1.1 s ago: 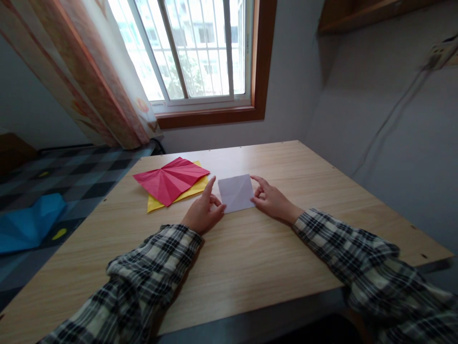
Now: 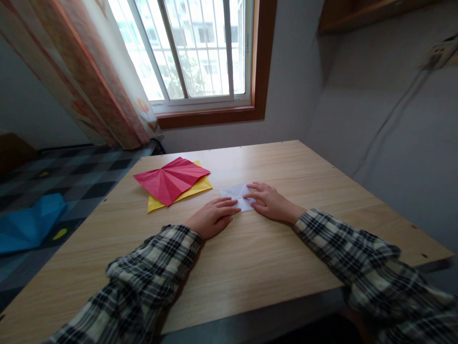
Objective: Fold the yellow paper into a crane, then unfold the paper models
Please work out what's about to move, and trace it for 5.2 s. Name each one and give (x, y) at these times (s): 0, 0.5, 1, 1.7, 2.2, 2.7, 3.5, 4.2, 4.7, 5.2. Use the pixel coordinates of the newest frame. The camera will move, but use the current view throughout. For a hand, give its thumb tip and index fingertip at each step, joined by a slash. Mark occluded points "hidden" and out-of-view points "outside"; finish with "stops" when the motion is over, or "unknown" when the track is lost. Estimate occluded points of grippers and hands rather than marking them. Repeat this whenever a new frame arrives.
white origami paper: (237, 197) (238, 203) (239, 204) (239, 203) (237, 203) (237, 203) (237, 203) (234, 196) (239, 186) (234, 180)
left hand: (231, 218)/(241, 212) (230, 213)/(240, 210) (234, 218)/(237, 204) (231, 216)/(234, 202) (230, 216)/(232, 201) (231, 216)/(232, 201) (231, 215)/(232, 200) (227, 206)/(215, 178) (229, 205)/(232, 205) unknown
right hand: (251, 203)/(243, 198) (249, 210)/(240, 203) (249, 210)/(240, 203) (250, 202)/(243, 193) (247, 216)/(240, 215) (246, 211)/(246, 216) (250, 201)/(250, 199) (251, 195)/(253, 197) (254, 188)/(255, 187) (253, 187)/(259, 183)

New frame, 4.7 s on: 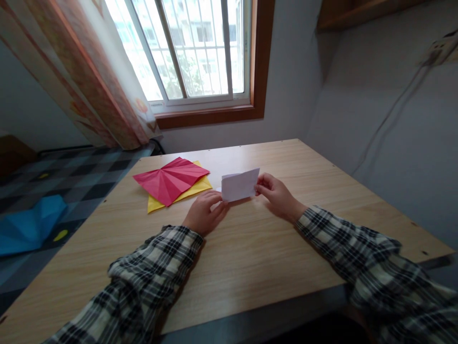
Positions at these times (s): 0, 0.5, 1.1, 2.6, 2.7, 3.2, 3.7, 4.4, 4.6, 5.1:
white origami paper: (239, 185) (234, 179) (222, 188) (227, 191) (228, 193) (227, 192) (225, 191) (223, 190) stops
right hand: (254, 187)/(255, 186) (253, 186)/(259, 181) (248, 194)/(245, 187) (247, 202)/(240, 184) (247, 203)/(240, 185) (248, 216)/(237, 184) (250, 209)/(236, 185) (250, 206)/(237, 190) (248, 207)/(236, 191) (249, 203)/(242, 191)

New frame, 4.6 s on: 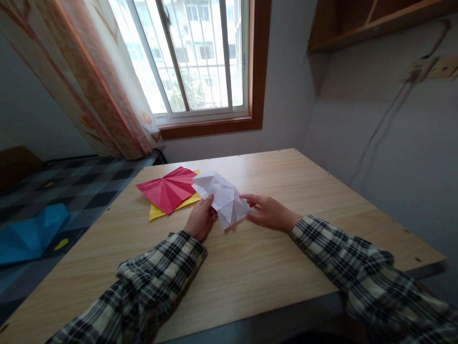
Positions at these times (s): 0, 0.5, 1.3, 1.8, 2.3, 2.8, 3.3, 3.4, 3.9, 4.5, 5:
white origami paper: (222, 198) (222, 197) (224, 199) (221, 199) (221, 200) (231, 194) (233, 190) (234, 190) (228, 186) (226, 185) (232, 192)
left hand: (216, 193)/(219, 195) (214, 193)/(218, 195) (216, 194)/(219, 198) (218, 195)/(220, 196) (219, 197)/(222, 198) (221, 200)/(223, 196) (222, 200)/(222, 194) (221, 199)/(221, 193) (215, 198)/(210, 193) (211, 199)/(210, 197) (216, 201)/(213, 204)
right hand: (246, 215)/(235, 199) (247, 211)/(240, 199) (251, 192)/(249, 195) (244, 213)/(240, 193) (240, 210)/(236, 192) (252, 191)/(246, 193) (255, 188)/(250, 187) (254, 188)/(250, 187) (254, 188)/(251, 191) (265, 183)/(264, 172) (257, 193)/(255, 184)

